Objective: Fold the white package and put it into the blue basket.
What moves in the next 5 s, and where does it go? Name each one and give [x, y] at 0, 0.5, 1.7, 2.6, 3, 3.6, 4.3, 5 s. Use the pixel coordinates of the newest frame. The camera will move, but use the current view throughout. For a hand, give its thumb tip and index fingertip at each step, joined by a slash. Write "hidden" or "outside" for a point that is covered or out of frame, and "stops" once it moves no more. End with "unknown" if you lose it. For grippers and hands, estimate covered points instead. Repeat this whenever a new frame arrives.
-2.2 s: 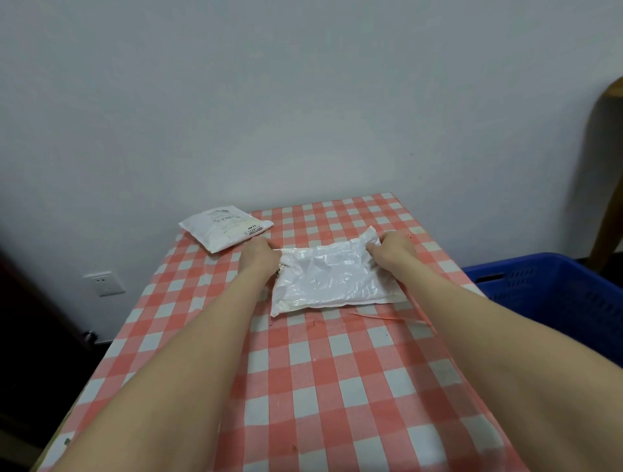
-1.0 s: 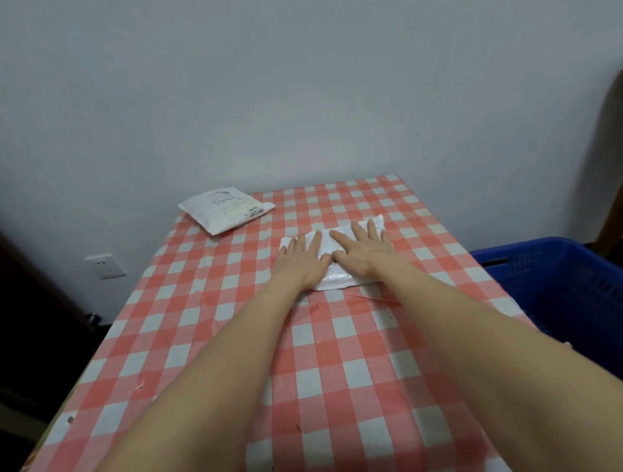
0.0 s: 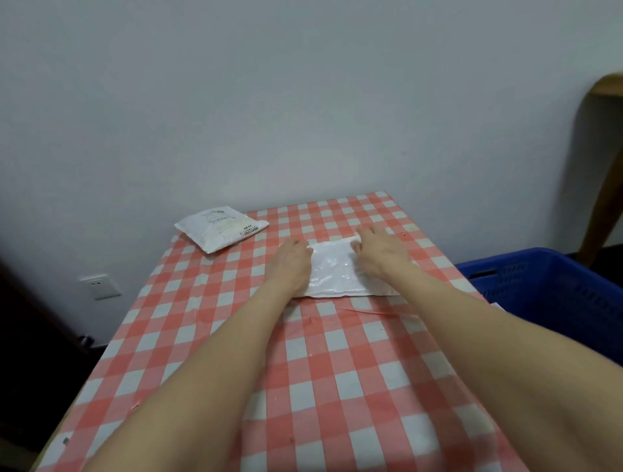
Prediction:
plain white plastic package: [336, 267] [337, 269] [321, 275] [316, 277] [329, 274] [323, 275] stops
left hand: [305, 247]/[305, 242] [338, 259]/[339, 245] [262, 271]/[258, 252] [307, 271]/[305, 253] [325, 256]/[326, 239] [328, 267]/[331, 249] [323, 259]/[322, 244] [309, 271]/[300, 253]
right hand: [356, 246]/[360, 230] [347, 255]/[353, 238] [371, 260]/[373, 238] [314, 269]/[323, 248] [340, 254]/[346, 231] [336, 265]/[343, 245] [332, 260]/[343, 240] [324, 269]/[331, 248]

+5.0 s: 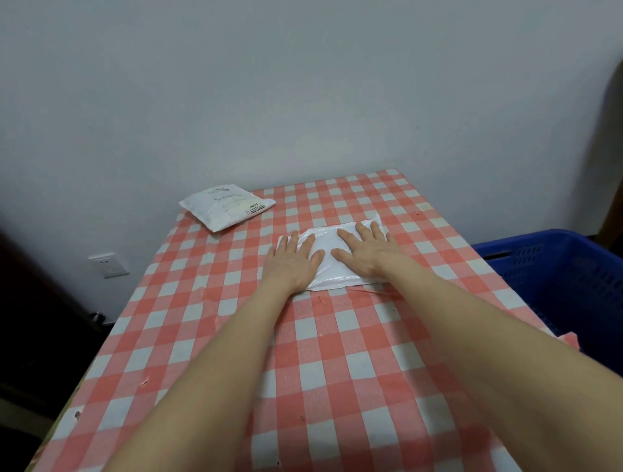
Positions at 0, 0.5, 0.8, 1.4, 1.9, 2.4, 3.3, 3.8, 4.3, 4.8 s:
plain white plastic package: [331, 255] [334, 255] [340, 255] [364, 228] [423, 213] [516, 225] [482, 305] [472, 304] [472, 304] hidden
left hand: [319, 250]/[309, 232] [317, 246]/[307, 228] [300, 241]/[288, 228] [336, 215]/[301, 225] [394, 192]/[373, 203] [483, 207]/[471, 205] [495, 256]/[488, 254] [487, 257]/[490, 253] [464, 200]/[462, 192] [358, 189]/[354, 174]
right hand: [334, 248]/[341, 227] [350, 235]/[354, 218] [374, 243]/[400, 232] [416, 213]/[411, 215] [502, 207]/[492, 223] [567, 239]/[564, 247] [513, 308]/[507, 310] [503, 311]/[530, 313] [500, 243]/[517, 235] [409, 190]/[417, 171]

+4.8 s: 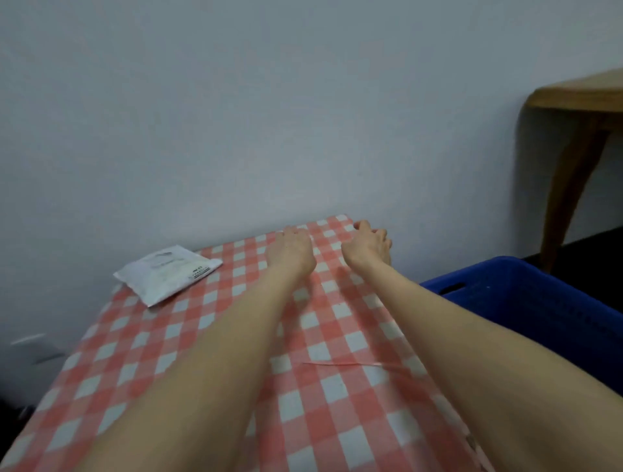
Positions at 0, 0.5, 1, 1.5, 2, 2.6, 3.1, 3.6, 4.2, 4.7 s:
white package with printed label: [165, 273] [183, 268] [191, 267] [271, 267] [293, 288] [290, 286] [291, 300] [293, 303] [295, 302] [295, 312]
left hand: [302, 247]/[298, 231] [169, 263]/[145, 249] [157, 271]/[130, 266] [228, 274]/[214, 263] [267, 301]/[262, 277] [277, 330]/[270, 315] [274, 320]/[259, 317] [277, 326]/[272, 299] [280, 316]/[268, 303] [263, 298]/[258, 275]
right hand: [353, 243]/[360, 223] [224, 256]/[240, 243] [215, 259]/[218, 259] [293, 271]/[307, 273] [288, 308]/[295, 277] [292, 332]/[292, 315] [275, 321]/[288, 315] [284, 328]/[283, 298] [290, 315]/[285, 308] [276, 294]/[266, 274]

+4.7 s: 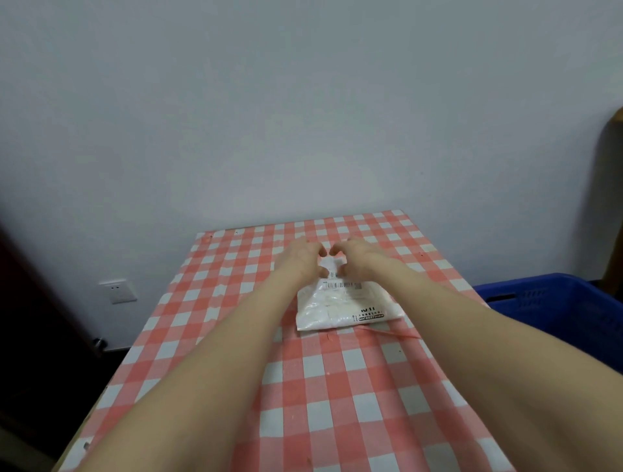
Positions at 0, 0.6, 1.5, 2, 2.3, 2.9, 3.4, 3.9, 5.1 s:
white package with printed label: [341, 294] [337, 287] [340, 294] [343, 288] [342, 271] [344, 272] [341, 265] [342, 276] [340, 277]
left hand: [327, 270]/[322, 250] [323, 272]/[327, 268] [336, 309]/[324, 285] [336, 299]/[327, 282] [332, 286]/[334, 260] [333, 299]/[330, 275] [329, 296]/[327, 282] [333, 290]/[324, 284] [330, 272]/[322, 267]
right hand: [339, 268]/[329, 250] [345, 274]/[338, 271] [340, 305]/[341, 283] [342, 294]/[347, 288] [358, 272]/[349, 259] [351, 295]/[345, 272] [353, 295]/[349, 284] [347, 283]/[354, 282] [340, 260]/[347, 261]

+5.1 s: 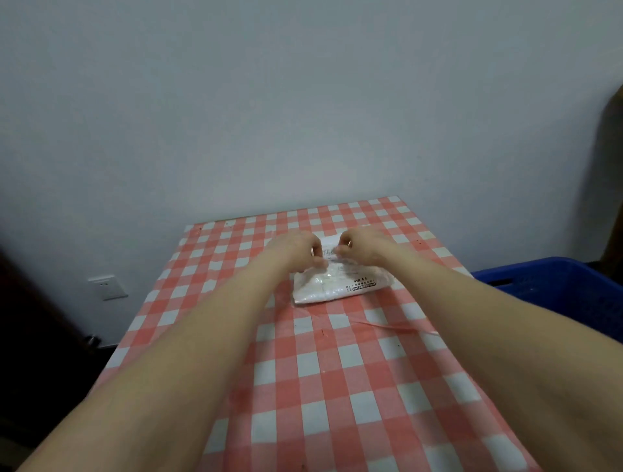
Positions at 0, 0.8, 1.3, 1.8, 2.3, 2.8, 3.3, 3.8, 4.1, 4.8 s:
white package with printed label: [335, 268] [331, 268] [334, 273] [340, 271] [335, 262] [330, 275] [331, 279] [330, 280] stops
left hand: [324, 264]/[315, 258] [320, 258]/[319, 250] [320, 259]/[317, 247] [328, 264]/[317, 251] [306, 247]/[289, 241] [314, 246]/[321, 227] [321, 261]/[321, 247] [321, 262]/[319, 248] [321, 263]/[319, 249] [307, 256]/[300, 236]
right hand: [334, 250]/[342, 252] [339, 254]/[332, 250] [345, 254]/[331, 245] [354, 274]/[378, 270] [374, 234]/[371, 211] [331, 250]/[334, 228] [330, 262]/[336, 246] [332, 262]/[336, 247] [330, 262]/[336, 247] [333, 245]/[339, 226]

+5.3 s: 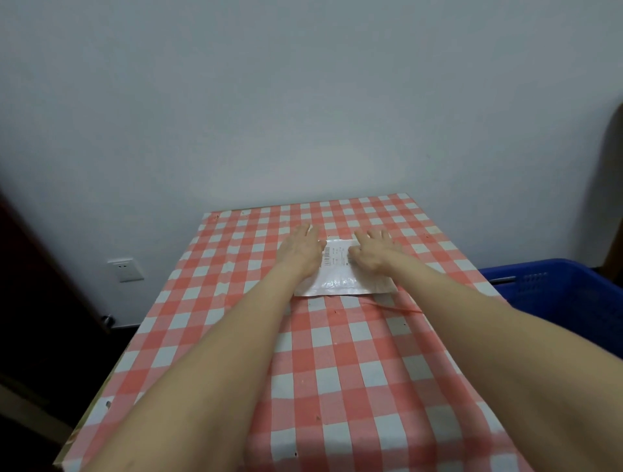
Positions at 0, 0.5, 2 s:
white package with printed label: [340, 266] [341, 268] [482, 225]
left hand: [321, 239]/[314, 223] [333, 253]/[333, 239] [449, 208]/[441, 199]
right hand: [354, 246]/[359, 229] [342, 254]/[347, 239] [503, 240]/[503, 241]

